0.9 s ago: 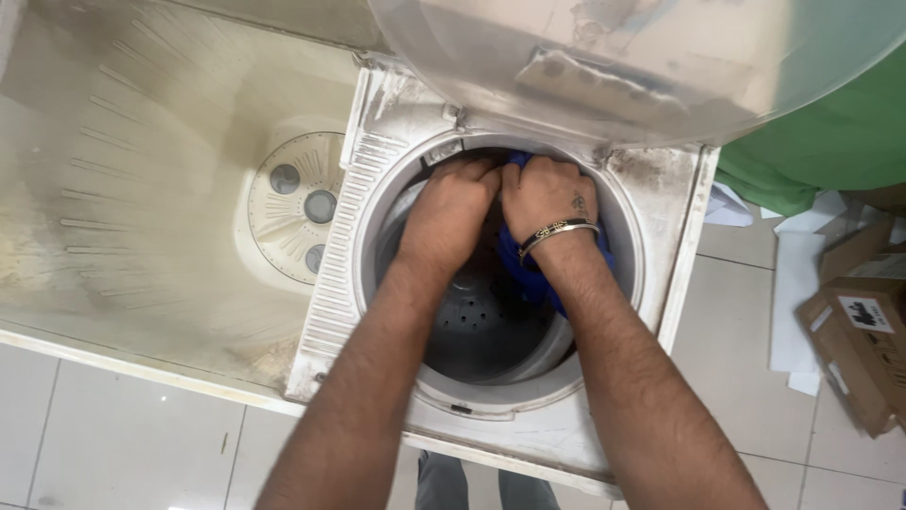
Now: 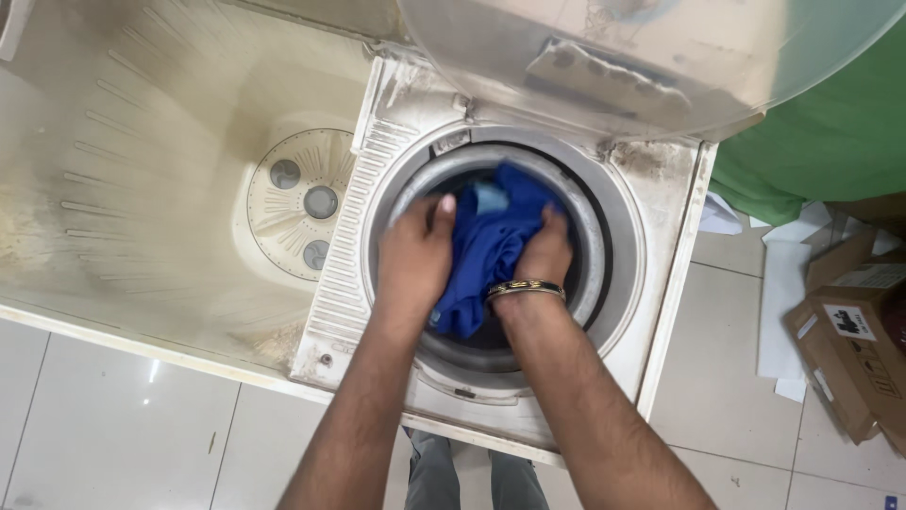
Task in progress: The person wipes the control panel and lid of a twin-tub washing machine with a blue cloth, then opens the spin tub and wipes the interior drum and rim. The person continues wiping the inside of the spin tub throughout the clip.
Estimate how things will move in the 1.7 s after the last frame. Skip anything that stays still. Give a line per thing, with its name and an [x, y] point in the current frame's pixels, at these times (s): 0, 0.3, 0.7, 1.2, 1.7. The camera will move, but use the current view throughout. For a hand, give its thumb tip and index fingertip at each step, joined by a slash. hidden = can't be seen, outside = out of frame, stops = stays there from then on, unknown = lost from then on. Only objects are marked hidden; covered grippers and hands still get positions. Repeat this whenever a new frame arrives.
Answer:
blue cloth: [490, 244] [480, 209] [472, 198] [451, 201] [494, 181]
left hand: [453, 199]/[450, 198] [443, 231]/[411, 192] [458, 241]/[410, 200] [456, 258]/[402, 195] [449, 248]/[405, 199]
right hand: [553, 211]/[524, 203] [537, 189]/[495, 178] [531, 179]/[490, 165] [472, 180]/[441, 189] [543, 189]/[520, 159]

